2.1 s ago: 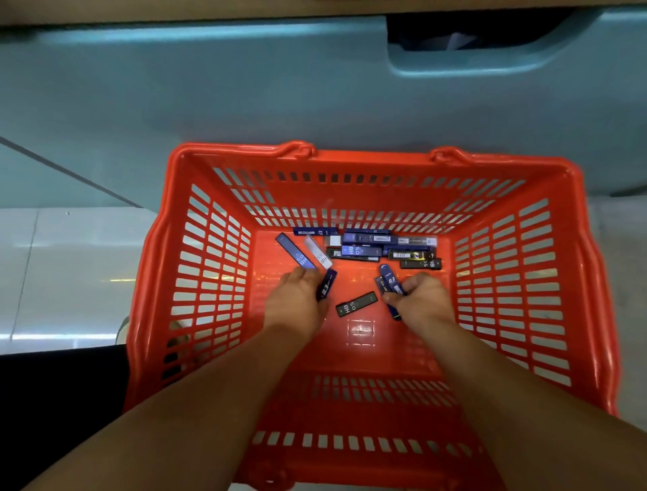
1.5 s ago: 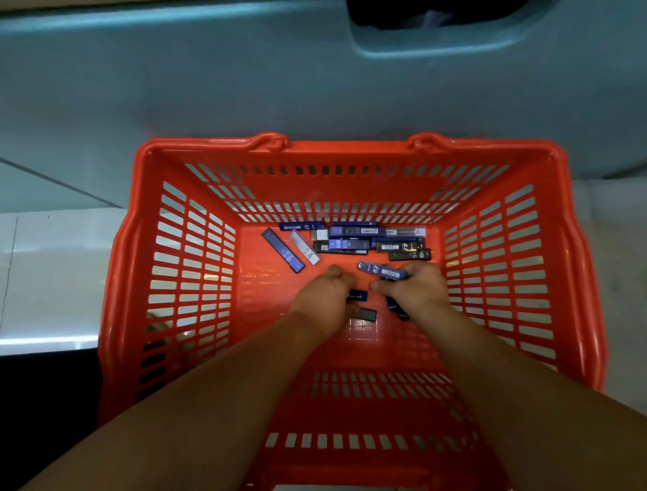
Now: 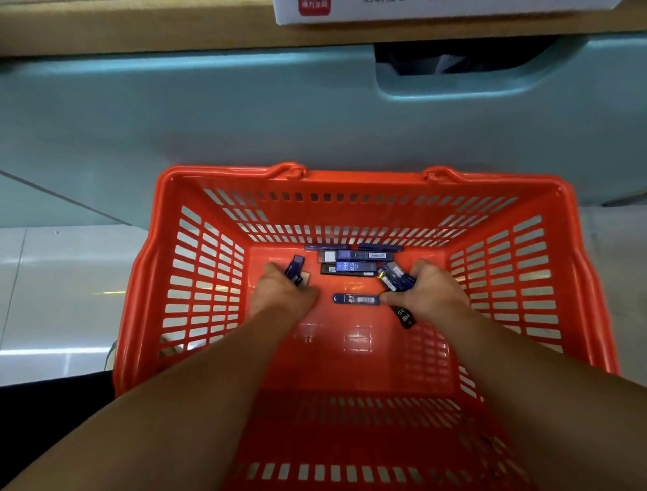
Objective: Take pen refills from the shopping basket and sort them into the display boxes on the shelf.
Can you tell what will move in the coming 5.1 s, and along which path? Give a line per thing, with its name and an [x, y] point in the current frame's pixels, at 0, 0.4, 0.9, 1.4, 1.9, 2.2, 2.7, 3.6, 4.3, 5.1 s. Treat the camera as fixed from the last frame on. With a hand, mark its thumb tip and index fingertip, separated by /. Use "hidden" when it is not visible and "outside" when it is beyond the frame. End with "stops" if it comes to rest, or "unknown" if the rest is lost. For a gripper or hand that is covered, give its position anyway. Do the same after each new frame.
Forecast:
bunch of blue and clear refill cases: [296, 270] [310, 289] [359, 297] [328, 278] [349, 269] [360, 271] [331, 296] [333, 297] [285, 265] hidden
bunch of blue and black refill cases: [397, 278] [396, 285] [430, 289] [409, 283] [418, 286] [420, 283] [399, 299] [396, 299] [361, 264] hidden
left hand: [314, 285]/[284, 273] [320, 296]/[310, 285] [359, 312]/[360, 286] [330, 289]/[327, 272] [322, 283]/[338, 244] [345, 292]/[336, 261] [323, 323]/[308, 296] [324, 297]/[315, 286] [288, 301]/[286, 292] unknown
right hand: [379, 296]/[409, 285] [377, 298]/[404, 296] [414, 306]/[413, 292] [378, 292]/[411, 295] [394, 297]/[417, 301] [400, 297]/[415, 297] [376, 309]/[376, 307] [371, 308]/[377, 310] [304, 263]/[310, 254] unknown

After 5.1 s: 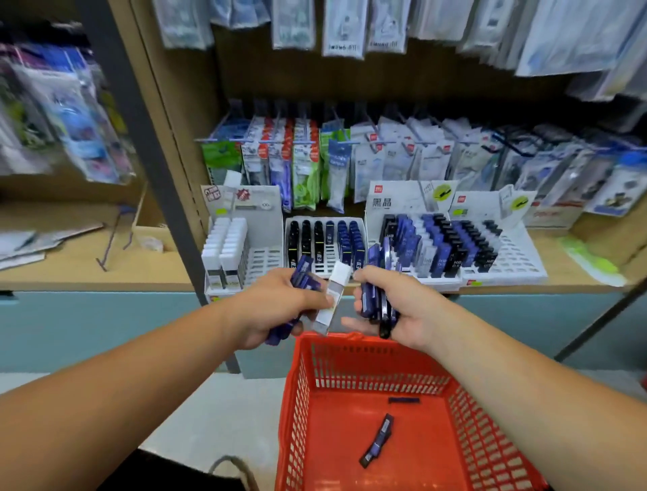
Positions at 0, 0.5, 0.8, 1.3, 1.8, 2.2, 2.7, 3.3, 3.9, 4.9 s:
bunch of blue and clear refill cases: [293, 296] [283, 268] [258, 262] [241, 266] [231, 243] [178, 236] [182, 256] [191, 261] [205, 251] [305, 239]
bunch of blue and black refill cases: [378, 289] [365, 241] [344, 227] [323, 215] [312, 218] [296, 197] [258, 204] [256, 219] [274, 192] [377, 216]
clear refill case with white cap: [333, 297] [321, 261] [299, 250] [285, 244] [272, 236] [263, 225] [252, 234] [253, 242] [255, 232] [255, 232]
left hand: [334, 298]/[321, 294] [318, 259]/[322, 257] [290, 245]/[292, 247] [274, 243]/[285, 250] [265, 242]/[257, 250] [209, 223]/[204, 236] [215, 251]/[209, 243] [222, 253]/[223, 251] [234, 248]/[232, 245] [336, 235]/[330, 237]
right hand: [351, 277]/[355, 285] [336, 237]/[333, 228] [313, 226]/[317, 220] [291, 213]/[302, 206] [282, 215]/[287, 212] [273, 209]/[280, 207] [255, 217]/[255, 210] [258, 229]/[254, 217] [255, 210]/[261, 205] [352, 216]/[357, 214]

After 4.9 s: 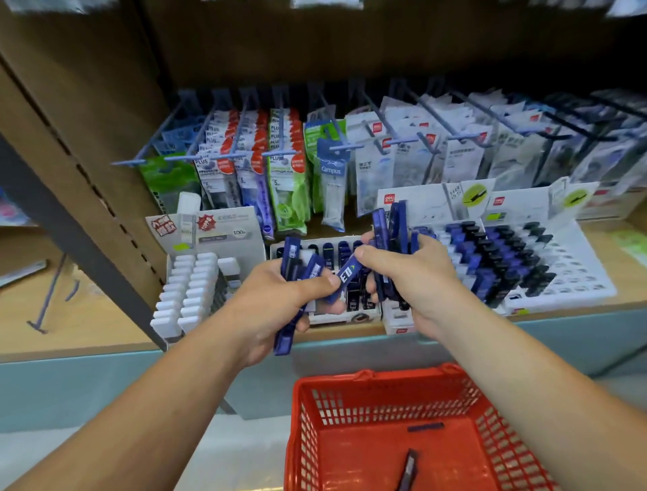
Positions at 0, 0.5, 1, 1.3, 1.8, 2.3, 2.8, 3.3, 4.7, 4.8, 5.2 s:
bunch of blue and clear refill cases: [295, 289] [289, 279] [283, 283] [270, 284] [261, 280] [250, 266] [251, 259] [249, 260] [284, 268] [284, 256] [289, 253]
bunch of blue and black refill cases: [393, 246] [406, 231] [343, 226] [327, 231] [326, 226] [326, 232] [320, 228] [322, 238] [369, 204] [368, 202] [357, 206]
dark blue EB refill case: [346, 275] [358, 259] [330, 256] [327, 260] hidden hidden hidden hidden hidden hidden hidden
dark blue EB refill case: hidden hidden [302, 264] [289, 268] [302, 259] [296, 259] [294, 259] [294, 260] [332, 243] [337, 249] [324, 249]
left hand: [337, 279]/[330, 280] [326, 271]/[319, 278] [312, 281]/[309, 277] [298, 265]/[301, 272] [290, 282]/[287, 273] [279, 274]/[278, 264] [277, 269]/[278, 263] [276, 266]/[275, 261] [308, 255]/[316, 258] [315, 249]/[317, 260] [310, 256]/[311, 256]
right hand: [358, 250]/[365, 243] [374, 243]/[380, 236] [336, 244]/[336, 235] [333, 248]/[330, 239] [333, 245]/[332, 238] [336, 250]/[334, 243] [331, 249]/[336, 242] [330, 253]/[317, 237] [334, 215]/[337, 203] [335, 218]/[340, 206] [331, 223]/[332, 217]

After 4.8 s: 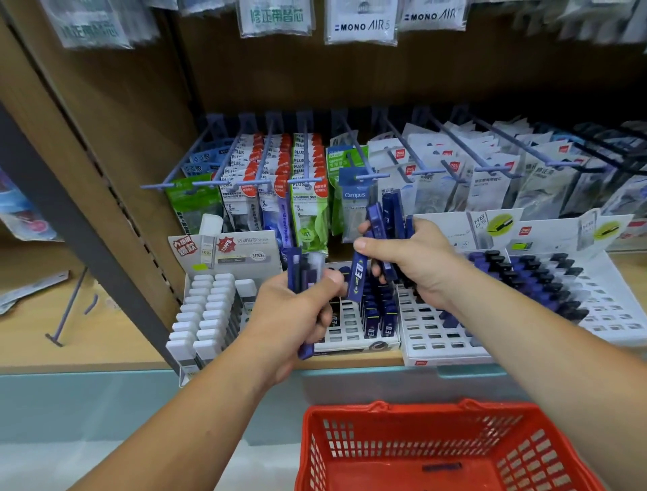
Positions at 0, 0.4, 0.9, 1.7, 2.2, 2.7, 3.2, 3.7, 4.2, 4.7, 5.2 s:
bunch of blue and clear refill cases: [303, 281] [308, 278] [302, 286] [280, 293] [282, 295] [279, 293] [285, 275] [296, 271] [286, 261] [304, 261] [302, 257]
bunch of blue and black refill cases: [390, 229] [379, 233] [365, 243] [343, 266] [341, 263] [352, 247] [347, 278] [373, 280] [406, 264] [394, 277] [422, 280]
dark blue EB refill case: hidden hidden hidden hidden hidden hidden [343, 283] [350, 281] [341, 281] [354, 293] [357, 270]
dark blue EB refill case: hidden hidden hidden hidden hidden hidden hidden [346, 269] [337, 264] [348, 271] [380, 251]
left hand: [335, 275]/[337, 287] [329, 282]/[330, 282] [320, 286]/[314, 289] [302, 290]/[301, 285] [305, 297]/[304, 289] [307, 289]/[298, 290] [319, 254]/[321, 283] [328, 265]/[325, 264] [314, 263]/[314, 259] [332, 269]/[331, 255] [330, 252]/[328, 248]
right hand: [357, 244]/[362, 231] [353, 250]/[353, 243] [355, 264]/[362, 264] [353, 279]/[350, 273] [353, 278]/[348, 271] [341, 268]/[354, 263] [347, 299]/[359, 293] [366, 302]/[360, 294] [392, 275]/[400, 277] [366, 287]/[370, 282] [387, 275]/[396, 272]

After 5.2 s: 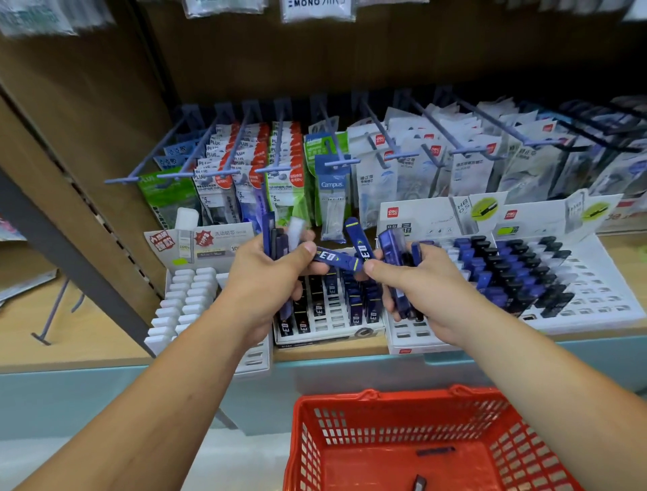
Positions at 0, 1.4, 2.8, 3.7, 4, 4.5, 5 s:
bunch of blue and clear refill cases: [280, 248] [318, 260] [328, 266] [303, 241] [317, 262] [325, 267] [329, 275]
bunch of blue and black refill cases: [401, 268] [410, 274] [409, 279] [406, 281] [404, 289] [411, 291] [406, 297]
dark blue EB refill case: [337, 260] [331, 287] [332, 290] hidden hidden hidden hidden
dark blue EB refill case: [359, 240] [367, 251] [363, 258] [330, 272] [331, 288] [332, 291] hidden
left hand: [308, 242]/[307, 239] [333, 271]/[332, 269] [332, 274]/[324, 286] [317, 251]/[312, 249] [326, 272]/[324, 273] [324, 274]/[323, 277] [326, 282]/[322, 289]
right hand: [366, 264]/[375, 261] [377, 270]/[386, 265] [376, 278]/[383, 271] [375, 268]/[374, 275] [367, 272]/[375, 280] [380, 286]/[371, 276] [374, 295]/[367, 293]

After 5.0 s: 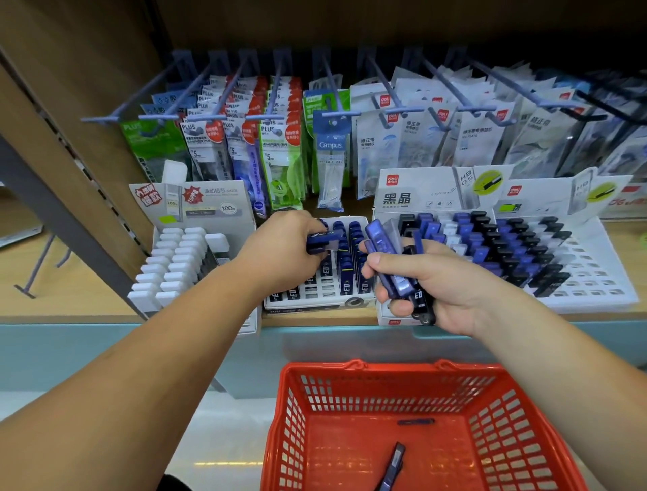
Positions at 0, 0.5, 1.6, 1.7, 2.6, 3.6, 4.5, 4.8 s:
bunch of blue and clear refill cases: [322, 242] [320, 228] [285, 240] [299, 244] [304, 247] [324, 261] [277, 250] [248, 232]
bunch of blue and black refill cases: [399, 266] [377, 270] [383, 288] [375, 299] [367, 292] [406, 264] [390, 282] [376, 290]
black EB refill case: hidden [404, 307] [412, 330] [412, 339] [399, 358] [394, 314] [336, 268] [307, 266]
left hand: [319, 249]/[314, 255] [347, 246]/[337, 250] [320, 258]/[316, 253] [334, 267]/[328, 261] [334, 222]/[354, 253] [378, 262]/[357, 289] [315, 267]/[316, 258] [284, 239]/[275, 253]
right hand: [367, 263]/[360, 261] [348, 265]/[343, 263] [349, 292]/[342, 286] [344, 308]/[345, 306] [321, 289]/[335, 288] [373, 237]/[376, 258] [346, 265]/[360, 276] [335, 269]/[349, 284]

